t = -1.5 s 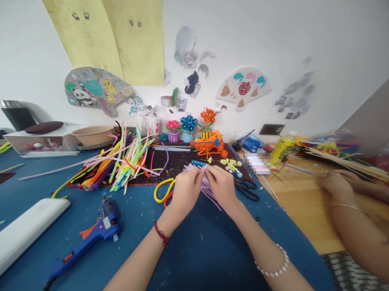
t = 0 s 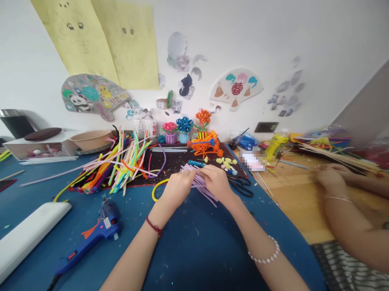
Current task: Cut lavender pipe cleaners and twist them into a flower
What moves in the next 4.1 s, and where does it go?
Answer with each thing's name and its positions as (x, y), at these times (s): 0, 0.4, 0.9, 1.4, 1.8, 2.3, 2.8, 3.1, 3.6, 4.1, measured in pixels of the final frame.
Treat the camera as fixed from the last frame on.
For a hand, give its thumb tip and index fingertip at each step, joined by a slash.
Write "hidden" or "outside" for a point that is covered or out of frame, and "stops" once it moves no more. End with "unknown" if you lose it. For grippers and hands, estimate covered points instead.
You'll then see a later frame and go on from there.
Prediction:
small bunch of lavender pipe cleaners: (197, 171) (198, 176) (201, 175) (203, 176) (202, 176) (200, 173) (206, 175) (197, 172) (204, 173) (203, 173)
left hand: (190, 178)/(195, 175) (202, 177)/(201, 185) (200, 177)/(200, 178) (202, 177)/(202, 182) (203, 172)/(199, 182) (194, 179)/(196, 182) (203, 174)/(202, 182) (196, 173)/(197, 178) (201, 179)/(201, 183) (201, 175)/(202, 178)
right hand: (202, 172)/(196, 176) (205, 172)/(198, 179) (201, 177)/(203, 183) (203, 180)/(208, 186) (208, 172)/(203, 178) (200, 175)/(200, 183) (210, 172)/(204, 174) (199, 173)/(197, 171) (204, 173)/(206, 179) (205, 171)/(204, 176)

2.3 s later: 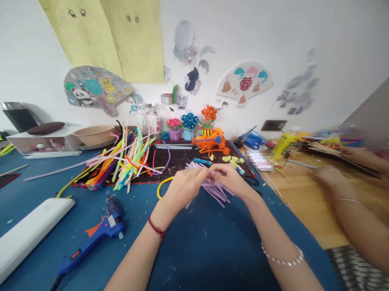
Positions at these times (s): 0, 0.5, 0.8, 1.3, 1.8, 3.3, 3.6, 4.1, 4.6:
left hand: (203, 177)/(205, 180) (213, 172)/(212, 181) (205, 171)/(205, 176) (210, 177)/(210, 181) (210, 173)/(211, 176) (214, 175)/(214, 182) (214, 174)/(212, 183) stops
right hand: (209, 173)/(209, 182) (220, 170)/(213, 172) (208, 171)/(205, 169) (213, 171)/(215, 177) (214, 169)/(213, 175) (213, 171)/(212, 179) (213, 171)/(212, 179) (216, 169)/(213, 179) (216, 169)/(211, 178)

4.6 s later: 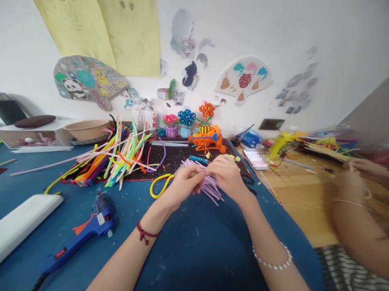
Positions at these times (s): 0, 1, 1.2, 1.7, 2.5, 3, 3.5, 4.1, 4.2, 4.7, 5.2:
small bunch of lavender pipe cleaners: (205, 171) (204, 165) (203, 166) (204, 165) (195, 167) (181, 157) (184, 163) (191, 161) (191, 160) (186, 162) (185, 163)
left hand: (209, 174)/(203, 183) (204, 168)/(200, 174) (204, 170)/(201, 176) (201, 166)/(200, 165) (194, 162)/(191, 165) (177, 158)/(175, 158) (179, 164)/(179, 164) (186, 171)/(192, 155) (187, 172)/(196, 154) (185, 166)/(188, 157) (181, 168)/(183, 155)
right hand: (211, 168)/(205, 177) (201, 166)/(196, 170) (200, 167)/(194, 173) (202, 168)/(201, 180) (194, 172)/(193, 179) (179, 156)/(178, 162) (184, 161)/(183, 166) (189, 161)/(185, 164) (190, 162)/(186, 164) (184, 163)/(183, 170) (183, 164)/(184, 166)

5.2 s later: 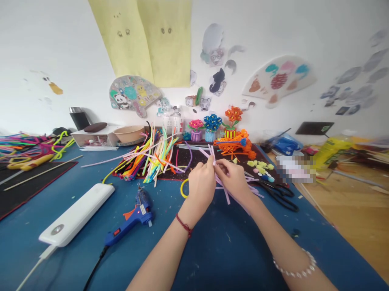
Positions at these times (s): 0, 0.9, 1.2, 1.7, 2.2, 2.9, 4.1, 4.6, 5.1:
small bunch of lavender pipe cleaners: (215, 164) (219, 161) (218, 163) (212, 171) (209, 174) (207, 175) stops
blue hot glue gun: (139, 215) (139, 215) (139, 215) (137, 217) (122, 226) (124, 223) stops
left hand: (211, 169)/(213, 156) (215, 162)/(216, 160) (217, 166)/(216, 162) (129, 230)/(127, 219) (109, 243)/(110, 233) (115, 228)/(116, 222) (179, 220)/(182, 217) (179, 221)/(182, 221) (148, 186)/(150, 185)
right hand: (214, 165)/(213, 168) (224, 158)/(222, 164) (221, 159)/(221, 168) (213, 168)/(214, 177) (212, 172)/(212, 181) (214, 173)/(210, 171) (164, 190)/(156, 184) (164, 189)/(157, 185) (162, 186)/(156, 182)

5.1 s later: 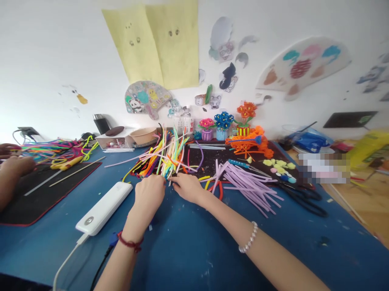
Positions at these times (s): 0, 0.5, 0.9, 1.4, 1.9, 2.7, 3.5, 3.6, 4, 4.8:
left hand: (162, 185)/(163, 184) (166, 183)/(164, 186) (168, 182)/(167, 185) (164, 181)/(162, 183) (170, 182)/(170, 186) (170, 183)/(168, 188) (168, 184)/(167, 187) (168, 184)/(166, 187) (146, 173)/(141, 173) (131, 177)/(128, 180)
right hand: (175, 185)/(169, 181) (178, 184)/(172, 182) (179, 184)/(172, 184) (178, 183)/(171, 180) (180, 181)/(174, 183) (179, 186)/(174, 186) (178, 186)/(176, 187) (178, 187)/(174, 186) (180, 185)/(170, 180) (181, 184)/(173, 182)

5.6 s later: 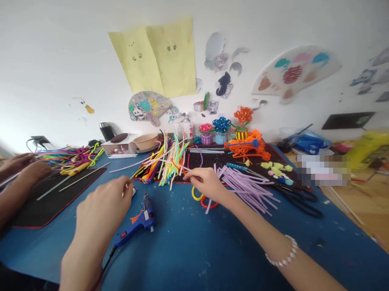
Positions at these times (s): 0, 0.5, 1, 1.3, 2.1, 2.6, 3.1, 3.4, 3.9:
small bunch of lavender pipe cleaners: (217, 176) (215, 181) (216, 178) (216, 178) (219, 167) (220, 167) (223, 166) stops
left hand: (131, 185)/(130, 189) (126, 235)/(130, 235) (139, 213)/(139, 207) (206, 184)/(203, 181) (223, 165)/(222, 170) (222, 170)/(221, 170) (226, 168)/(225, 171) stops
right hand: (193, 177)/(184, 181) (220, 187)/(212, 190) (241, 171)/(234, 169) (234, 177)/(230, 176) (219, 180)/(217, 183) (223, 175)/(222, 180) (227, 173)/(224, 176) (231, 172)/(225, 175) (237, 166)/(235, 164)

